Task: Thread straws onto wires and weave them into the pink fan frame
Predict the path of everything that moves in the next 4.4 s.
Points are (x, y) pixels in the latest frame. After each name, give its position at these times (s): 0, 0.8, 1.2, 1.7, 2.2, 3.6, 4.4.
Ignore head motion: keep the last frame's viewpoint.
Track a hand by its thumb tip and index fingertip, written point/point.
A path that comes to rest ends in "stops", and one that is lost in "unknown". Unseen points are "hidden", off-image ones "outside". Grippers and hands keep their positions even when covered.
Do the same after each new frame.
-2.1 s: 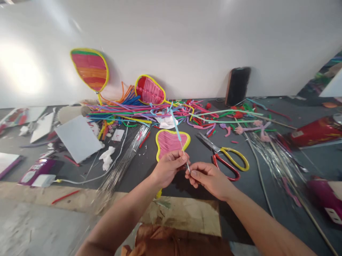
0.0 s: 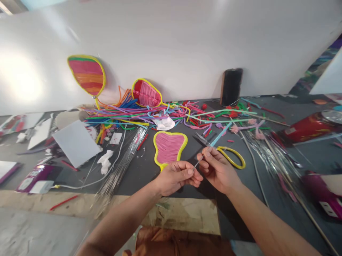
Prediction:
thin wire with light blue straw: (213, 144) (209, 147) (204, 146) (201, 151) (182, 181) (192, 158) (178, 151)
left hand: (193, 171)/(197, 176) (198, 175)/(195, 177) (199, 177)/(194, 179) (199, 183)/(192, 184) (176, 141)/(179, 141) (191, 182)/(189, 183) (181, 167)/(179, 170)
right hand: (205, 152)/(206, 155) (205, 159)/(204, 164) (198, 161)/(196, 167) (198, 158)/(196, 159) (182, 189)/(184, 193) (189, 161)/(189, 169) (187, 144)/(186, 145)

